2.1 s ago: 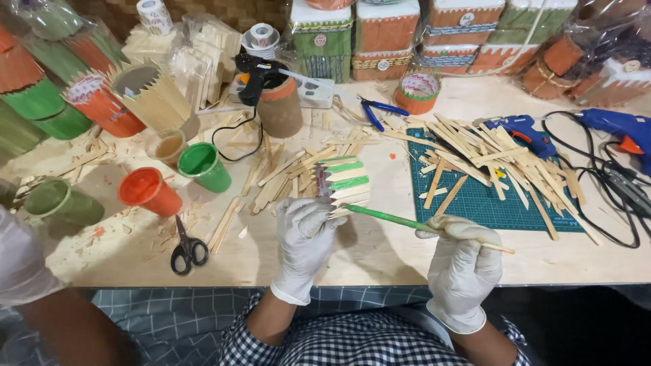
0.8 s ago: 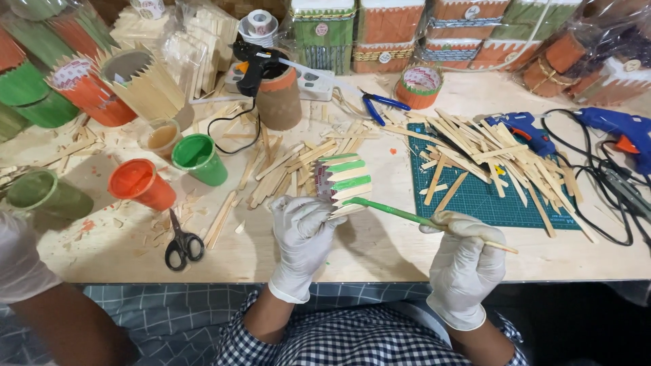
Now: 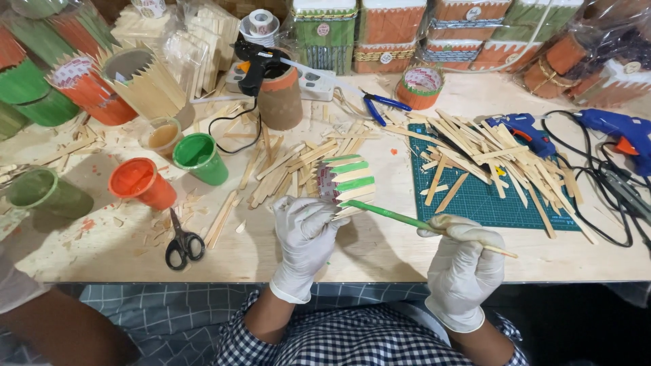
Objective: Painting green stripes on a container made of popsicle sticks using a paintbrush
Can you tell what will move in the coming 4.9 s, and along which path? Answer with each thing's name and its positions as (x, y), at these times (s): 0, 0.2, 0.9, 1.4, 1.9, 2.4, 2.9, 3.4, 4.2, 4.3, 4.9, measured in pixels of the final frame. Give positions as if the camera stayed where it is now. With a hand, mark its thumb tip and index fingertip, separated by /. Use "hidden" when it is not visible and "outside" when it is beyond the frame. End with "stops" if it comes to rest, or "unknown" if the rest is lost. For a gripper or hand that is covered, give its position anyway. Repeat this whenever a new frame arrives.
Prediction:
green-stained wooden paintbrush: (431, 228) (427, 231) (427, 229) (425, 231) (432, 235) (435, 233) (427, 236) (426, 236) (433, 241) (438, 243) (433, 238)
right hand: (474, 243)/(457, 234) (472, 246)/(454, 238) (470, 245)/(452, 235) (469, 247)/(453, 238) (480, 254)/(462, 244) (480, 252)/(463, 242) (471, 254)/(454, 244) (470, 255)/(453, 245) (483, 261)/(463, 250) (486, 263)/(467, 253) (479, 257)/(460, 247)

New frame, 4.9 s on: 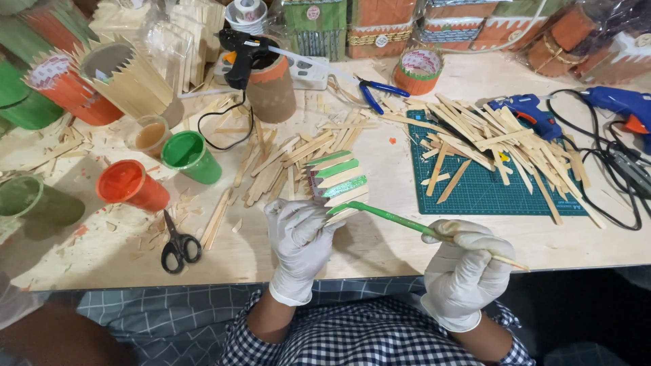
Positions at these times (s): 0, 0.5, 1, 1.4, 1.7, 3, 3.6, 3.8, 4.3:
green-stained wooden paintbrush: (435, 234) (435, 236) (435, 241) (450, 244) (439, 246) (429, 243) (435, 244) (430, 243) (440, 243)
left hand: (341, 211)/(335, 216) (342, 210)/(335, 215) (343, 212)/(335, 219) (339, 211)/(334, 220) (344, 212)/(335, 220) (335, 208)/(332, 224) (328, 206)/(328, 229) stops
right hand: (483, 252)/(464, 242) (480, 254)/(461, 244) (484, 259)/(462, 248) (496, 262)/(477, 252) (490, 264)/(471, 253) (476, 262)/(460, 251) (485, 263)/(466, 253) (477, 261)/(460, 251) (490, 264)/(473, 252)

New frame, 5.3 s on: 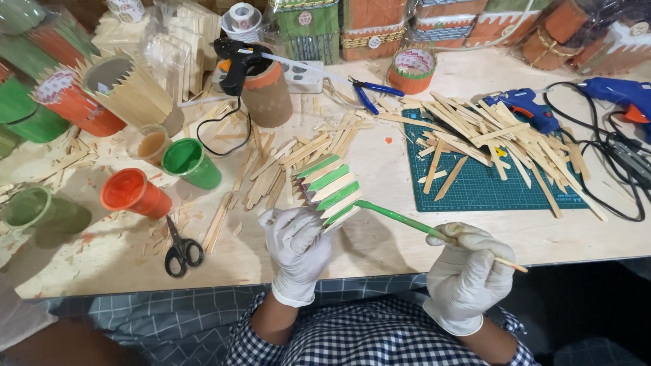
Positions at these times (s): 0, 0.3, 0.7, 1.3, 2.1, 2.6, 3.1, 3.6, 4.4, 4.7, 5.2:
green-striped popsicle stick container: (329, 190) (328, 190) (327, 191) (326, 191) (327, 190) (358, 147) (356, 130) (357, 128) (359, 134) stops
green-stained wooden paintbrush: (440, 235) (443, 244) (439, 239) (441, 238) (448, 240) (506, 201) (453, 171) (435, 171) (438, 180) (449, 183) (442, 185)
left hand: (317, 215)/(325, 228) (320, 213)/(325, 226) (316, 215)/(322, 232) (319, 214)/(322, 228) (321, 212)/(326, 223) (354, 182)/(341, 171) (357, 163)/(346, 156) (359, 158)/(342, 167) (362, 164)/(352, 163) (360, 164)/(351, 166) (361, 164)/(349, 168)
right hand: (486, 254)/(469, 243) (495, 264)/(476, 255) (481, 259)/(464, 247) (486, 260)/(468, 249) (499, 264)/(481, 250) (562, 229)/(546, 213) (503, 194)/(488, 184) (483, 192)/(467, 179) (490, 200)/(465, 192) (494, 203)/(475, 195) (482, 204)/(467, 198)

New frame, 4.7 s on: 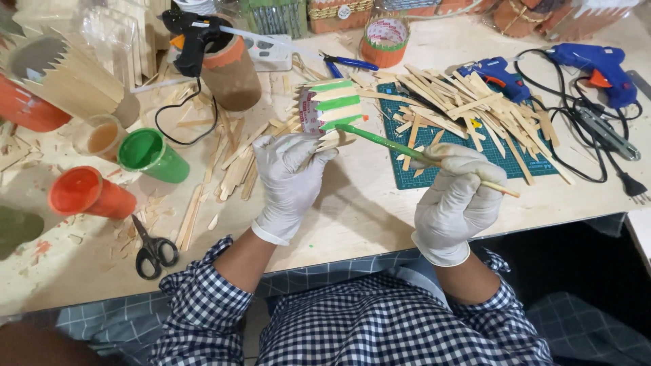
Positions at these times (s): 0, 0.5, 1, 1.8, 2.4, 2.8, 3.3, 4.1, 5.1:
green-stained wooden paintbrush: (427, 160) (421, 162) (417, 163) (418, 169) (423, 169) (420, 173) (424, 170) (428, 166) (439, 171)
right hand: (473, 177)/(454, 170) (462, 179)/(446, 174) (458, 179)/(444, 173) (461, 189)/(446, 181) (462, 186)/(448, 182) (465, 193)/(444, 186) (469, 190)/(453, 184) (467, 183)/(452, 178) (483, 191)/(467, 185)

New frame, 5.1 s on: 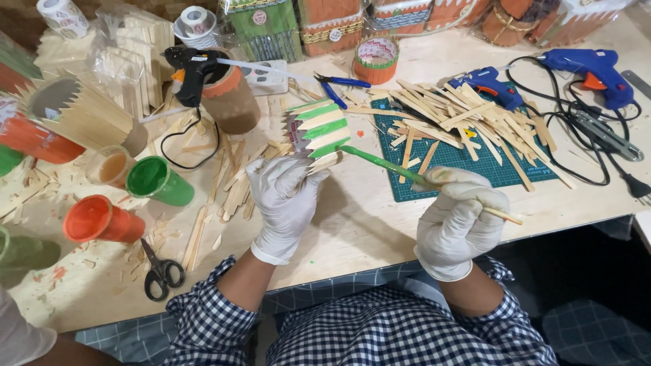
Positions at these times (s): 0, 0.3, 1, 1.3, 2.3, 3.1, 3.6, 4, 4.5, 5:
green-striped popsicle stick container: (318, 134) (319, 134) (319, 134) (319, 135) (323, 137) (321, 138) (318, 136) (317, 143) (331, 148) (326, 147)
green-stained wooden paintbrush: (429, 184) (432, 176) (436, 185) (439, 187) (441, 197) (446, 193) (465, 184) (466, 160) (446, 160) (413, 167)
left hand: (327, 164)/(316, 169) (327, 164)/(315, 169) (331, 167)/(316, 174) (329, 167)/(315, 176) (331, 167)/(317, 178) (327, 165)/(317, 177) (323, 166)/(306, 160) (325, 169)/(313, 148) (340, 178)/(327, 161) (336, 180)/(322, 164)
right hand: (473, 202)/(458, 197) (473, 194)/(455, 187) (481, 204)/(468, 200) (486, 209)/(469, 202) (487, 221)/(467, 212) (494, 219)/(472, 210) (513, 204)/(496, 192) (491, 165)/(495, 159) (477, 153)/(475, 160) (449, 161)/(445, 164)

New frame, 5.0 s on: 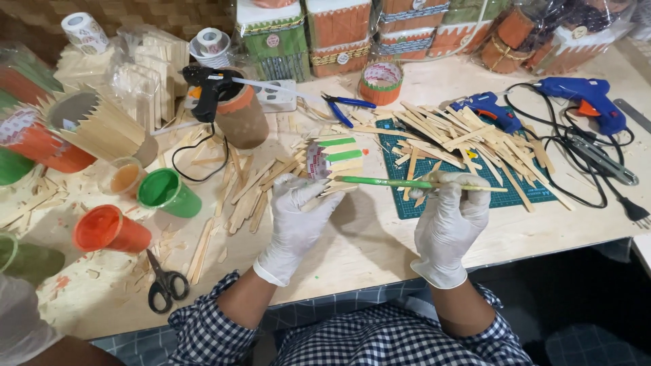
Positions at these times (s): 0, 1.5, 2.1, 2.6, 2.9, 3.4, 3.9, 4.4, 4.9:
green-stained wooden paintbrush: (419, 184) (419, 188) (418, 193) (418, 199) (423, 200) (442, 203) (434, 215) (443, 206) (433, 213)
left hand: (342, 195)/(329, 178) (340, 194)/(330, 185) (342, 196)/(333, 187) (337, 197)/(330, 189) (338, 198)/(331, 191) (338, 196)/(327, 184) (338, 197)/(328, 185) (336, 195)/(322, 186) (337, 195)/(322, 190)
right hand: (454, 180)/(450, 182) (449, 185)/(445, 188) (446, 192)/(440, 194) (449, 199)/(442, 199) (455, 203)/(453, 203) (477, 203)/(471, 204) (471, 217)/(458, 215) (477, 213)/(473, 205) (470, 220)/(462, 209)

